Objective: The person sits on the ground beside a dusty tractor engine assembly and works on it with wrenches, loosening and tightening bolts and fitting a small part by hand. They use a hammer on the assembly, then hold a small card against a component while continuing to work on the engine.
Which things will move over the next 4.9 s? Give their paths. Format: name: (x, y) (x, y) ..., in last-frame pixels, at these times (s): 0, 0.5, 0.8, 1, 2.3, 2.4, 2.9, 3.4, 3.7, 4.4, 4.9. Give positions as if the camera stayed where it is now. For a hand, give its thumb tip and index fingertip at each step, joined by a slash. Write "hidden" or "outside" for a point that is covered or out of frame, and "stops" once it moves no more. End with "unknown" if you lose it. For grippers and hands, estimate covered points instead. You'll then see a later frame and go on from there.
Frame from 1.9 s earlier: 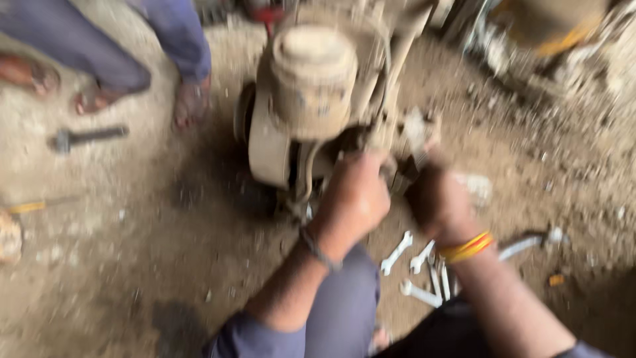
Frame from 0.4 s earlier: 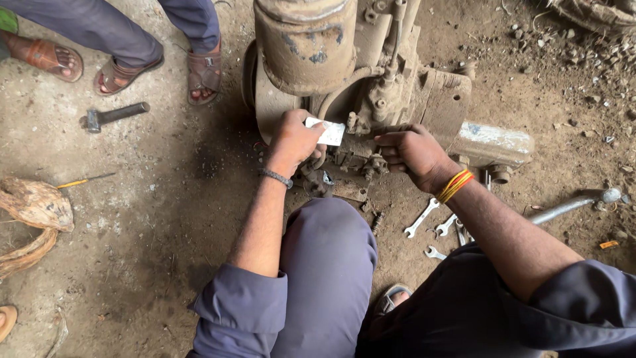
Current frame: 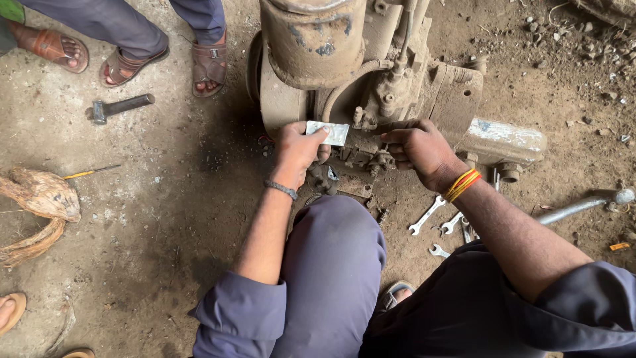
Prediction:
left hand: (327, 129)/(328, 130) (326, 132)/(325, 125) (329, 141)/(330, 133) (329, 139)/(329, 134) (334, 130)/(337, 127) (339, 130)/(343, 127) (333, 129)/(335, 125) (342, 132)/(345, 129) (332, 142)/(334, 141) (339, 129)/(343, 130) (335, 136)/(337, 135)
right hand: (386, 137)/(388, 141) (384, 140)/(370, 133) stops

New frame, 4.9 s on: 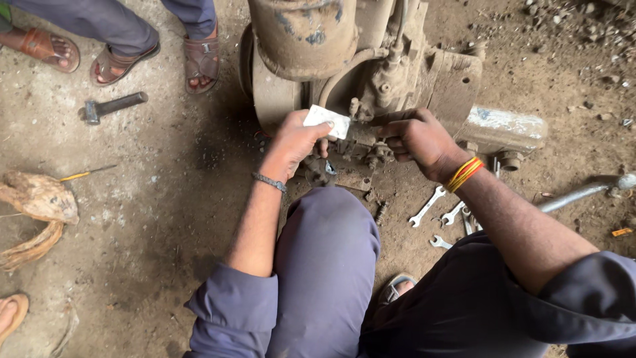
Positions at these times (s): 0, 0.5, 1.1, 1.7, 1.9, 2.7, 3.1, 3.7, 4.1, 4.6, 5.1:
left hand: (331, 128)/(334, 128) (335, 123)/(339, 123) (338, 125)/(343, 122) (332, 121)/(332, 123) (337, 115)/(334, 114) (332, 122)/(333, 122) (332, 121)/(333, 121) (330, 121)/(332, 123) (332, 121)/(333, 120) (339, 121)/(342, 121) (332, 120)/(333, 122)
right hand: (383, 132)/(368, 126) (383, 133)/(367, 127) (383, 133)/(373, 132) (382, 134)/(368, 127) (382, 135)/(366, 125) (383, 134)/(385, 137) (383, 134)/(373, 134) (382, 135)/(374, 134) (382, 136)/(371, 135) (382, 135)/(368, 131) (382, 133)/(368, 130)

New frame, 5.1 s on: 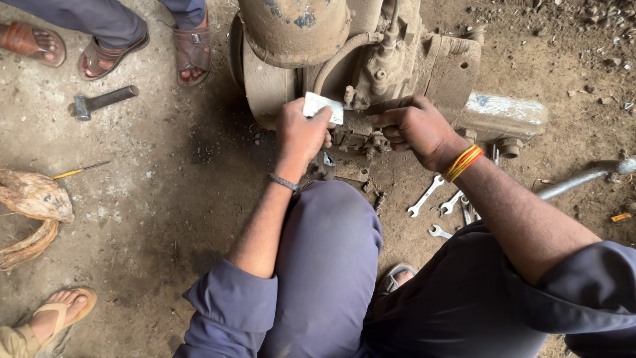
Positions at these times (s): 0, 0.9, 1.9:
right hand: (379, 122)/(365, 118) (378, 121)/(386, 126) (377, 123)/(367, 122)

